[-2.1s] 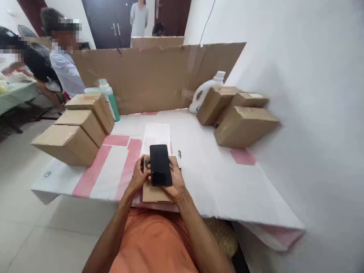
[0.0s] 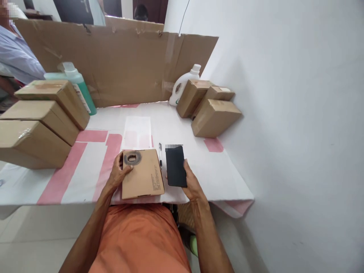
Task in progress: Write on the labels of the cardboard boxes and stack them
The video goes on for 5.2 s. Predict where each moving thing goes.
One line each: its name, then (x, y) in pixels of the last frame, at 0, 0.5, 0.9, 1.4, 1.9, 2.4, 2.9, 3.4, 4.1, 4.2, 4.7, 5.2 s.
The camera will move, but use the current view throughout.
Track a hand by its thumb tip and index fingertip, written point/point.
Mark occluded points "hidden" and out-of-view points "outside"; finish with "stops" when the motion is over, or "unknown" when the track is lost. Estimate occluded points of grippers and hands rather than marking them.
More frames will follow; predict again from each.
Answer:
flat printed cardboard box: (142, 174) (143, 173) (143, 174) (135, 164) (139, 153) (231, 134) (227, 125) (225, 127) (222, 131) stops
taped cardboard box with torn corner: (31, 145) (31, 145) (31, 145) (31, 145) (31, 145) (31, 145) (31, 145) (31, 145) (78, 150) (96, 150) (120, 149) (117, 150)
left hand: (132, 166)/(125, 152) (132, 165)/(125, 152) (115, 170)/(113, 163) (104, 177)/(114, 163) (124, 173)/(121, 159) (212, 154)/(202, 137) (218, 146)/(207, 134) (95, 140)/(69, 132) (50, 177)/(64, 169) (73, 179)/(79, 169) (102, 169)/(103, 161) (94, 165)/(99, 164)
right hand: (184, 159)/(171, 163) (176, 164)/(177, 168) (173, 177)/(170, 169) (163, 169)/(157, 157) (154, 169)/(158, 155) (223, 144)/(228, 142) (222, 140)/(222, 143) (136, 138)/(136, 139) (91, 165)/(92, 149) (107, 163)/(108, 150) (137, 160)/(135, 153) (136, 163)/(131, 155)

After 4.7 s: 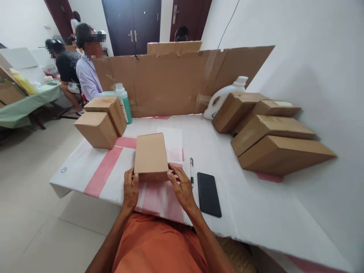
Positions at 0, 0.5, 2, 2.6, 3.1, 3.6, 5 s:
taped cardboard box with torn corner: (151, 157) (148, 157) (145, 167) (168, 169) (166, 170) hidden (169, 221)
left hand: (136, 173)/(137, 166) (130, 168)/(133, 168) (127, 176)/(127, 174) (141, 170)/(139, 166) (151, 145)/(160, 152) (155, 163)/(151, 153) (180, 191)/(179, 189)
right hand: (170, 172)/(167, 164) (169, 174)/(163, 165) (159, 177)/(164, 160) (205, 156)/(188, 158) (185, 193)/(188, 177) unknown

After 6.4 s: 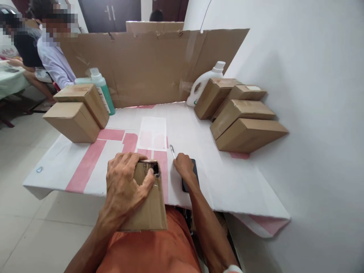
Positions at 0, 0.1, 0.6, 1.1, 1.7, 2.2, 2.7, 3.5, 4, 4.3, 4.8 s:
black smartphone: (191, 174) (191, 174) (191, 174) (191, 174) (191, 174) (191, 174) (191, 174) (184, 179) (200, 195) (196, 201) (165, 217)
ballpoint pen: (173, 153) (177, 150) (194, 167) (190, 176) (175, 179) (219, 171) (167, 156) stops
taped cardboard box with torn corner: (147, 197) (147, 196) (150, 194) (153, 192) (153, 191) (154, 190) (155, 194) (153, 196) (154, 195) (148, 194) (137, 206)
left hand: (148, 169)/(147, 162) (147, 167)/(147, 160) (158, 183)/(157, 155) (162, 181)/(158, 156) (162, 181)/(158, 157) (161, 180)/(158, 156) (161, 184)/(156, 158) (160, 183)/(154, 158) (160, 183)/(155, 158) (158, 180)/(155, 158) (146, 186)/(151, 184)
right hand: (178, 161)/(176, 162) (179, 159)/(178, 161) (191, 161)/(185, 158) (178, 165)/(179, 163) (176, 167)/(174, 167) (200, 158)/(201, 161) (168, 167)/(170, 166) (181, 179)/(192, 177) (196, 185)/(188, 181) (220, 188)/(173, 193) (180, 186)/(152, 188)

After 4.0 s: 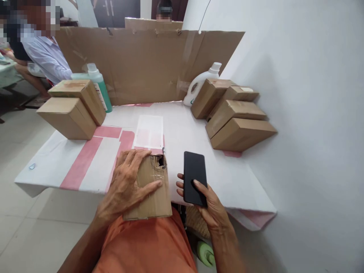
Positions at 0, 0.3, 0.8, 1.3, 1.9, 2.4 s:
black smartphone: (195, 178) (191, 189) (162, 199) (171, 200) (234, 172) (193, 167)
taped cardboard box with torn corner: (151, 189) (145, 188) (134, 199) (139, 192) (150, 186) (150, 184)
left hand: (157, 177)/(152, 153) (154, 175)/(152, 154) (143, 180)/(148, 178) (147, 176)/(150, 169) (153, 173)/(149, 150) (154, 171)/(149, 149)
right hand: (191, 180)/(184, 176) (213, 179)/(169, 186) (176, 179)/(149, 181) (182, 179)/(157, 179) (213, 160)/(193, 158) (189, 164)/(178, 165)

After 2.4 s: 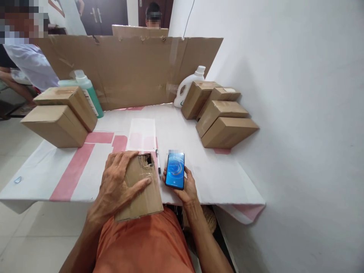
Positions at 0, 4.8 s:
taped cardboard box with torn corner: (142, 188) (132, 162)
left hand: (146, 175)/(140, 153) (107, 168)/(120, 166)
right hand: (181, 165)/(171, 166) (148, 174)/(149, 148)

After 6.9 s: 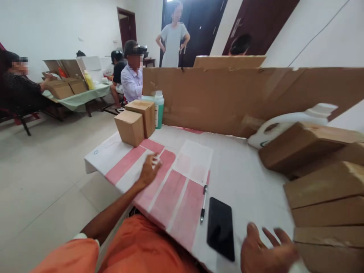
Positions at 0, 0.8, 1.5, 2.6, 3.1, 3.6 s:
small taped cardboard box: (130, 127) (147, 137) (173, 172) (178, 184) (178, 186) (172, 183)
right hand: (250, 222)/(277, 223) (149, 147)/(153, 140) (189, 188)/(188, 180) (213, 212)/(204, 203) (206, 205)/(207, 191) (196, 205)/(194, 187)

